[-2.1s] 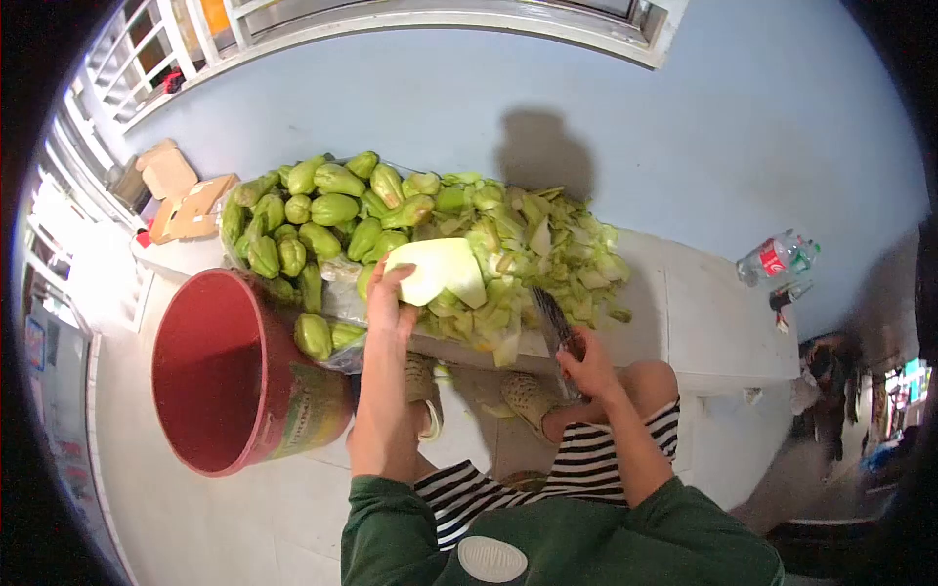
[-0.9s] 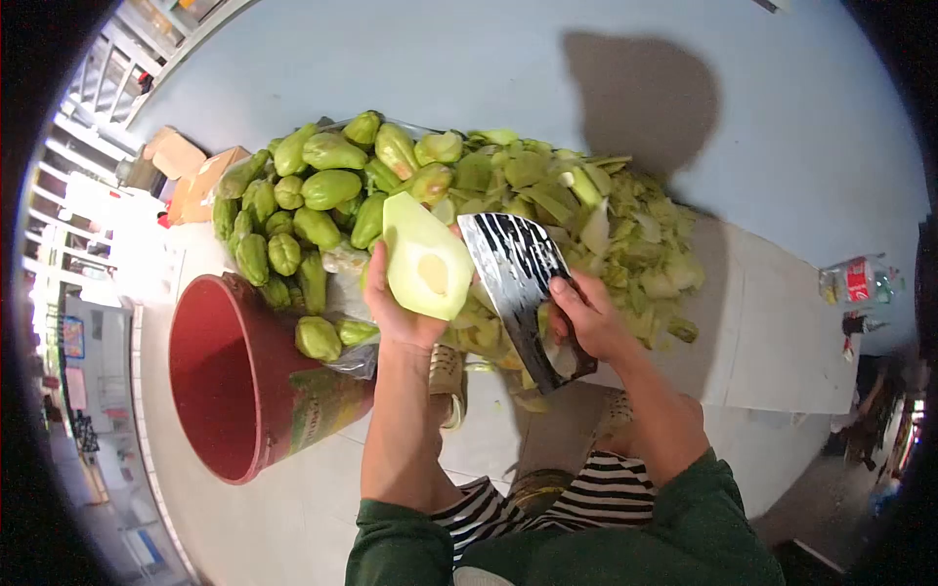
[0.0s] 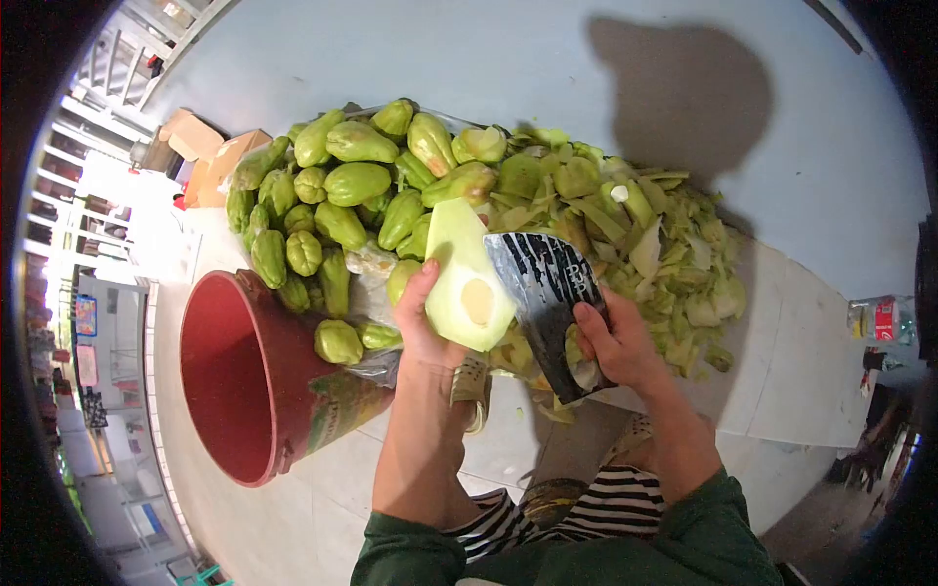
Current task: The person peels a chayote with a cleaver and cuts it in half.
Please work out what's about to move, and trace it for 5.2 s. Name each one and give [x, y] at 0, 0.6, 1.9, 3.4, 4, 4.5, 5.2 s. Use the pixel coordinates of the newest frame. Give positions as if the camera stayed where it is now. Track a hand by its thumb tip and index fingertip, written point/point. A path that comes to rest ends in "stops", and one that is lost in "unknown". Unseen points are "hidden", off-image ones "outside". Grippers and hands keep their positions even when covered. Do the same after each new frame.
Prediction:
cleaver with black-streaked blade: [545, 296] [556, 273] [544, 274] [569, 275] [480, 348] [492, 348] [510, 340]
peeled chayote half: [466, 278] [501, 276] [499, 290] [519, 290] [425, 261] [432, 254] [475, 265]
left hand: [423, 261]/[460, 228] [470, 265]/[493, 241] [475, 256]/[498, 248] [462, 238]/[520, 223] [354, 266]/[390, 212] [361, 264]/[397, 203] [408, 271]/[452, 211]
right hand: [576, 308]/[580, 323] [582, 292]/[579, 311] [569, 292]/[569, 317] [580, 312]/[595, 308] [549, 389]/[545, 371] [550, 395]/[548, 372] [563, 395]/[563, 372]

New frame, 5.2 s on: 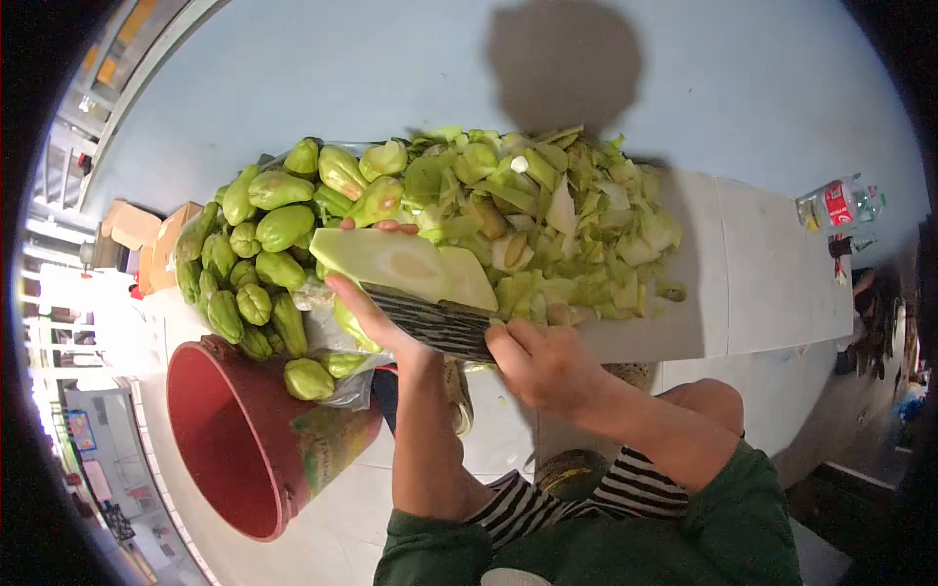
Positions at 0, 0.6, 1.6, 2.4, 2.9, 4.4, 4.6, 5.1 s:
cleaver with black-streaked blade: [432, 321] [422, 298] [423, 271] [459, 272] [459, 268] [462, 263] stops
peeled chayote half: [381, 262] [397, 256] [402, 252] [353, 281] [388, 281] [403, 274] stops
left hand: [324, 283]/[350, 222] [350, 276]/[380, 227] [390, 255]/[368, 217] [305, 306]/[342, 227] [342, 297]/[373, 235] [367, 286]/[394, 227] [367, 278]/[391, 217] [384, 257]/[392, 211]
right hand: [499, 358]/[490, 336] [491, 352]/[485, 326] [468, 326]/[475, 303] [492, 282]/[500, 284] [487, 282]/[498, 286] [477, 287]/[494, 298] stops

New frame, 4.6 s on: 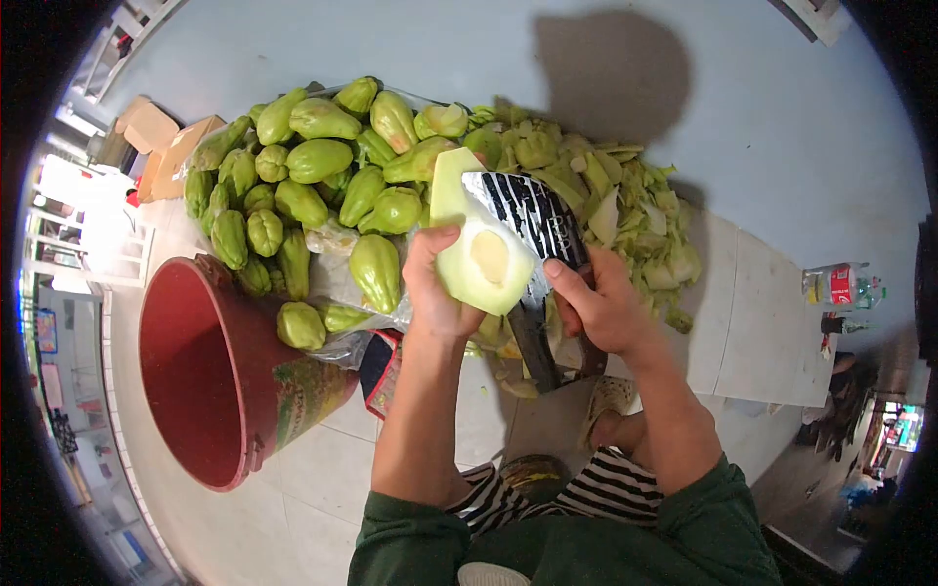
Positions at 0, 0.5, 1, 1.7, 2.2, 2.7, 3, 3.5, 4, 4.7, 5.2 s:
cleaver with black-streaked blade: [533, 242] [528, 237] [541, 233] [656, 161] [450, 283] [455, 274] [461, 258] [500, 225] [522, 244] [527, 229] [541, 226]
peeled chayote half: [478, 237] [480, 236] [480, 222] [430, 217] [418, 210] [433, 210] [451, 213] [482, 216] [440, 220] [473, 242] [482, 202]
left hand: [446, 227]/[475, 174] [465, 211]/[474, 168] [504, 207]/[460, 166] [366, 193]/[426, 156] [359, 218]/[385, 162] [372, 226]/[417, 172] [411, 234]/[450, 185] [487, 210]/[463, 170] [396, 218]/[438, 174] [460, 227]/[482, 186] [512, 200]/[470, 163]
right hand: [547, 268]/[554, 286] [543, 267]/[551, 281] [546, 263]/[552, 269] [628, 195]/[655, 201] [508, 322]/[510, 307] [509, 324]/[511, 304] [513, 317]/[516, 299] [535, 287]/[546, 264] [564, 266]/[561, 280] [556, 241]/[560, 275] [564, 230]/[569, 263]

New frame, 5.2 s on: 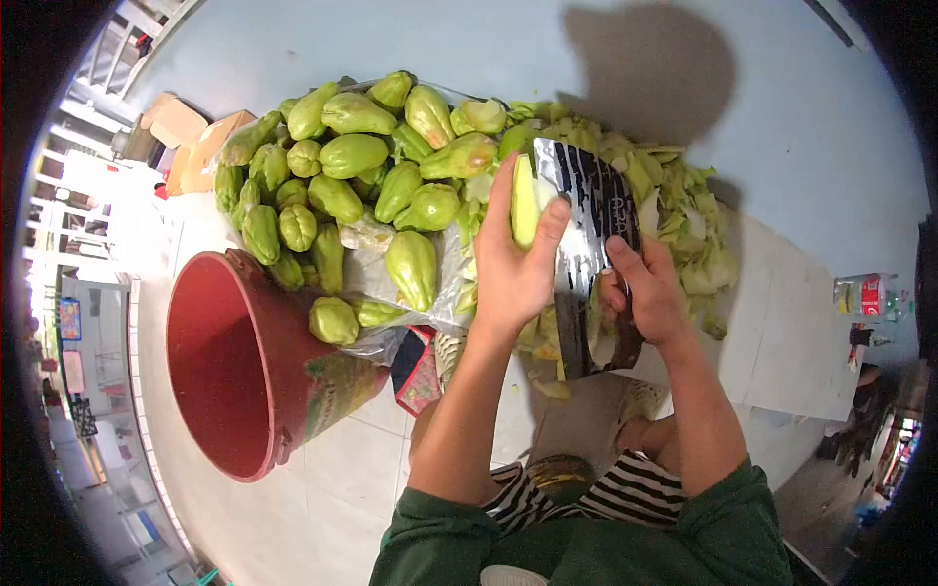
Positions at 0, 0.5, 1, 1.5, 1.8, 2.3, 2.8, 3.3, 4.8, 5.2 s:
cleaver with black-streaked blade: [586, 231] [644, 178] [617, 191] [573, 229] [572, 229] [628, 188] [678, 195] [680, 199] [687, 196] [669, 201]
peeled chayote half: [526, 205] [484, 220] [476, 219] [512, 228] [527, 247] [361, 225] [244, 324] hidden hidden hidden
peeled chayote half: [545, 262] [545, 262] [545, 262] [545, 262] [545, 262] [545, 262] [545, 262] [545, 262] [549, 226] [560, 229]
left hand: [558, 205]/[514, 163] [397, 201]/[480, 156] [421, 195]/[468, 167] [541, 256]/[523, 195] [546, 278]/[540, 213] [355, 227]/[356, 195] [252, 325]/[249, 311] [274, 292]/[256, 289] [548, 251]/[541, 198] [519, 209]/[573, 192]
right hand: [610, 236]/[613, 270] [659, 214]/[665, 214] [632, 235]/[643, 232] [618, 276]/[628, 261] [612, 286]/[620, 271] [655, 242]/[662, 231] [700, 244]/[707, 249] [703, 243]/[712, 244] [704, 237]/[710, 240] [685, 239]/[692, 238]

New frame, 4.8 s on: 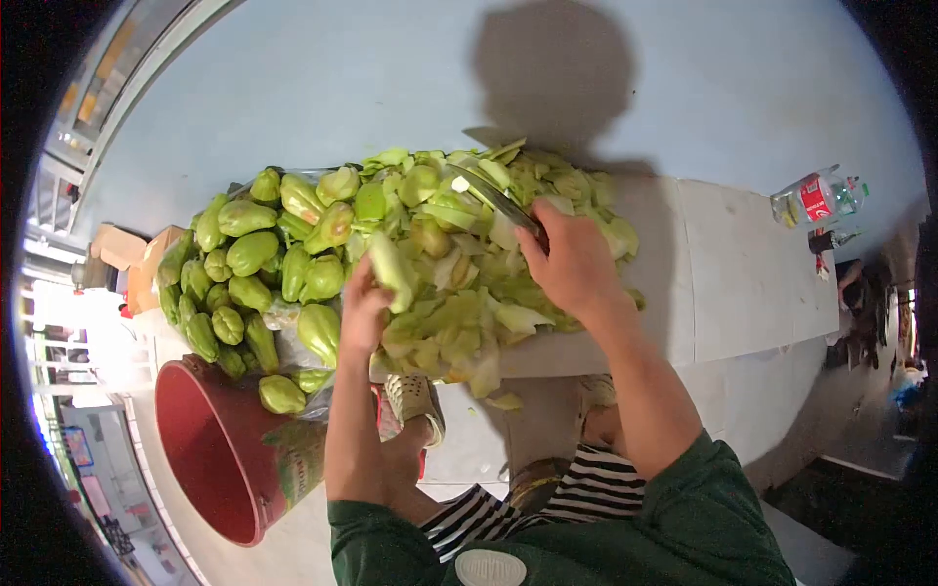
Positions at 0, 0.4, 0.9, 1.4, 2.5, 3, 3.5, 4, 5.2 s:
cleaver with black-streaked blade: [491, 198] [473, 211] [420, 287] [419, 286] [414, 261] [405, 268] [395, 269] [399, 270] [397, 280]
peeled chayote half: [390, 271] [367, 281] [320, 287] [312, 289] [360, 286] [359, 292] [358, 299] [364, 300] [364, 310]
left hand: [391, 294]/[384, 247] [324, 279]/[379, 241] [283, 295]/[313, 245] [285, 303]/[310, 244] [334, 296]/[369, 255] [333, 296]/[373, 257] [335, 300]/[367, 262] [350, 300]/[375, 262] [349, 315]/[375, 264]
right hand: [521, 230]/[537, 228] [496, 242]/[515, 235] [443, 288]/[469, 300] [445, 287]/[464, 297] [434, 268]/[446, 302] [421, 276]/[442, 309] [412, 279]/[434, 304] [418, 274]/[445, 296] [411, 288]/[436, 306]

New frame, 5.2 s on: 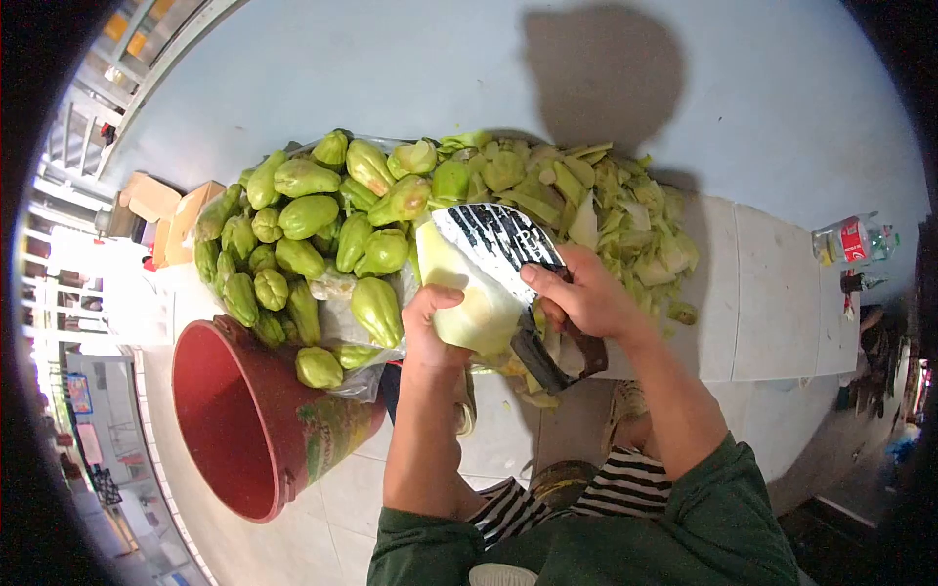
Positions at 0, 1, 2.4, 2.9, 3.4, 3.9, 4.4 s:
cleaver with black-streaked blade: [506, 264] [429, 335] [433, 304] [441, 290] [462, 276] [505, 279] [507, 282]
peeled chayote half: [466, 290] [376, 276] [431, 268] [438, 261] [427, 271] [409, 277] [414, 283]
left hand: [451, 294]/[474, 244] [321, 301]/[328, 243] [379, 276]/[405, 233] [421, 261]/[404, 222] [443, 276]/[417, 225] [373, 289]/[406, 209] [369, 293]/[411, 212]
right hand: [523, 274]/[541, 295] [486, 360]/[486, 346] [486, 348]/[488, 334] [493, 341]/[497, 325] [499, 318]/[500, 301] [536, 288]/[547, 307] [537, 286]/[550, 306]

